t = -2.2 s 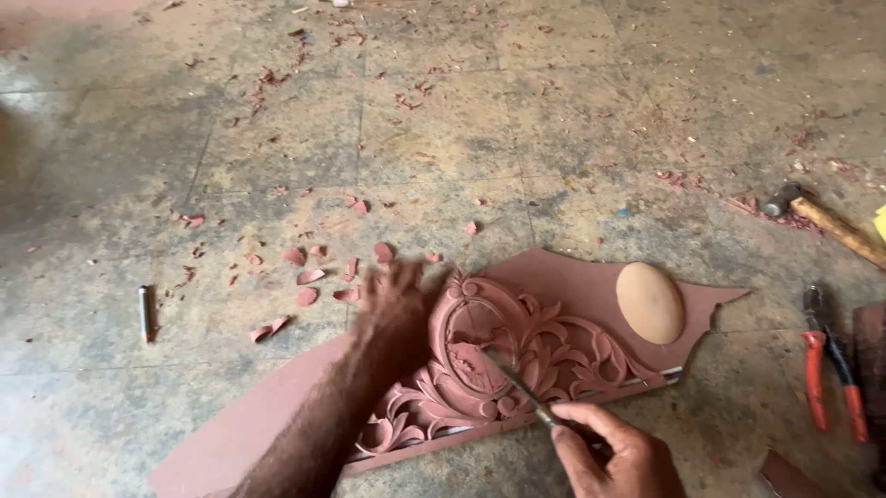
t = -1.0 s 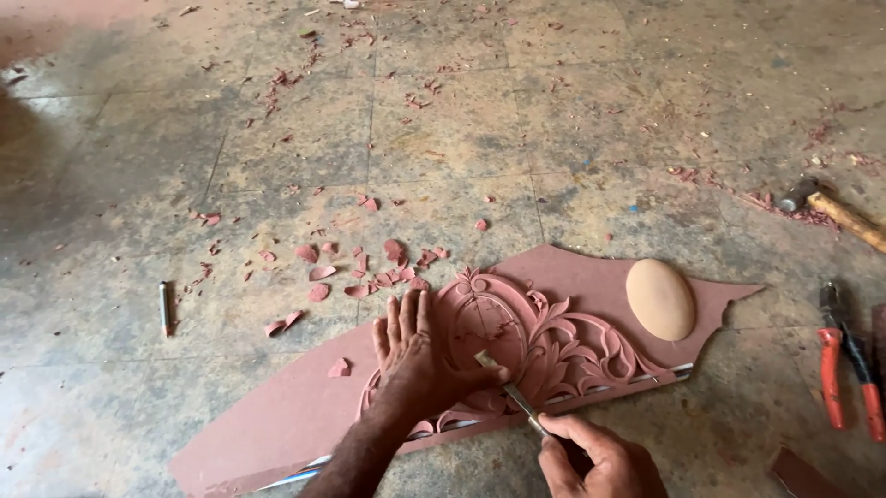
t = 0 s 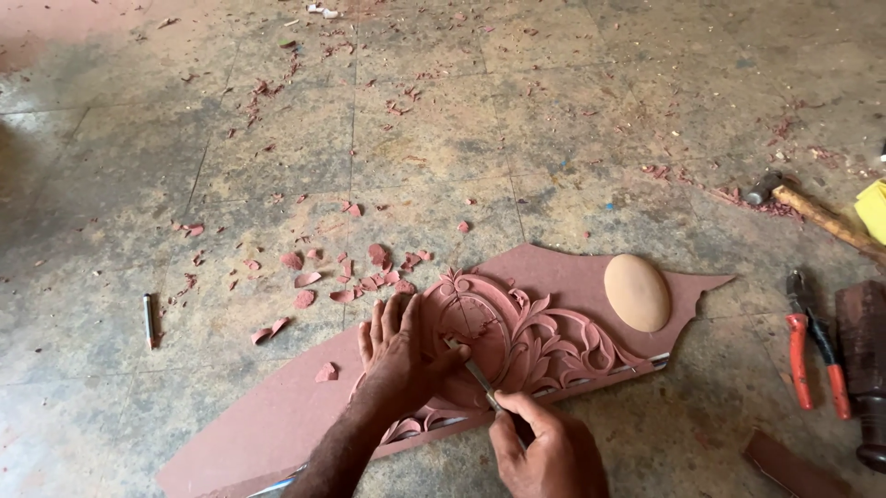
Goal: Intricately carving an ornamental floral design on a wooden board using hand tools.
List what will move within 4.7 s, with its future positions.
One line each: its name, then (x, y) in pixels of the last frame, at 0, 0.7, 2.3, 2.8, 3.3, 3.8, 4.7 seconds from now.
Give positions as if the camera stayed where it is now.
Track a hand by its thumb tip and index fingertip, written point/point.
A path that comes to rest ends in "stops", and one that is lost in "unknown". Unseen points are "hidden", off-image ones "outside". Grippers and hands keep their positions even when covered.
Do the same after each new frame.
wood-handled chisel: (498, 405) (538, 350) (526, 401) (543, 377) (536, 395) (530, 414) (517, 410)
left hand: (469, 355)/(412, 294) (447, 349)/(429, 285) (488, 353)/(422, 276) (457, 339)/(448, 316) (469, 302)/(463, 283) (472, 359)/(401, 274) (488, 364)/(417, 287)
right hand: (500, 415)/(503, 389) (545, 378)/(542, 348) (535, 412)/(531, 395) (567, 405)/(564, 382) unknown

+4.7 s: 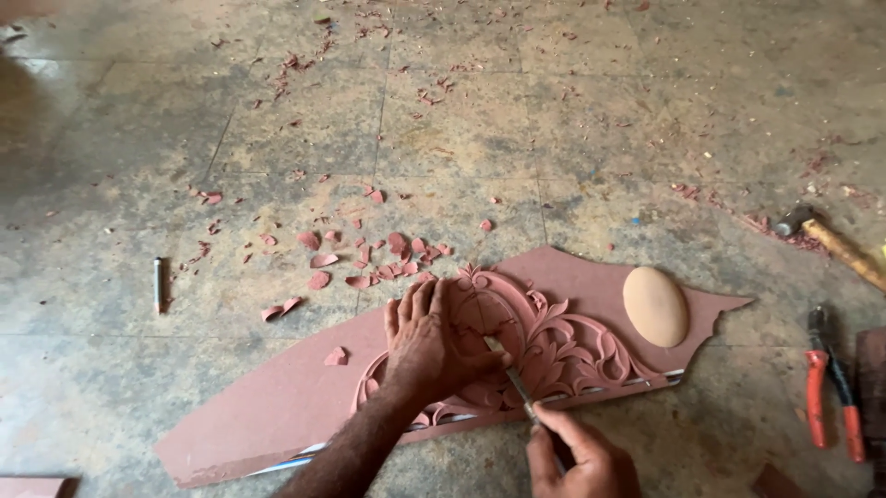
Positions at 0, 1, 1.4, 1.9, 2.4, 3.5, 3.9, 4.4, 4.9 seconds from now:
wood-handled chisel: (533, 412) (544, 400) (542, 401) (577, 383) (633, 339) (625, 352) (567, 309) (551, 304) (546, 312)
left hand: (508, 361)/(440, 273) (514, 349)/(451, 270) (514, 350)/(449, 274) (495, 349)/(469, 265) (485, 314)/(504, 296) (472, 329)/(471, 264) (520, 321)/(542, 323) (508, 346)/(532, 336) (507, 363)/(524, 349)
right hand: (539, 426)/(539, 402) (547, 411)/(550, 386) (548, 419)/(549, 390) (588, 396)/(582, 383) (633, 359)/(637, 344) (646, 362)/(639, 354) (585, 303)/(583, 300) (582, 215)/(588, 250) (595, 177)/(578, 249)

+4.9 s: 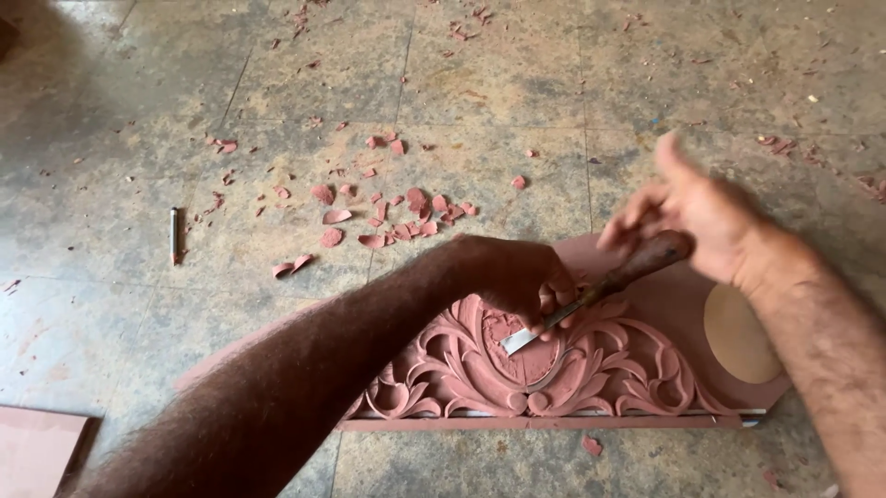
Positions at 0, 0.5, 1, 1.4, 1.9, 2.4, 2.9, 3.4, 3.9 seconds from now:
wood-handled chisel: (597, 293) (592, 297) (595, 305) (564, 300) (591, 303) (592, 298) (585, 303) stops
left hand: (546, 346)/(567, 331) (536, 347)/(560, 336) (540, 354)/(564, 339) (511, 347)/(535, 337) (538, 342)/(561, 335) (538, 340)/(555, 332) (526, 339)/(552, 334) (513, 339)/(550, 336) (528, 342)/(547, 334)
right hand: (676, 131)/(644, 221) (674, 150)/(644, 222) (661, 176)/(644, 246) (596, 248)/(617, 268) (666, 190)/(660, 244) (673, 131)/(631, 223) (664, 146)/(641, 213) (648, 169)/(631, 233) (633, 185)/(631, 241)

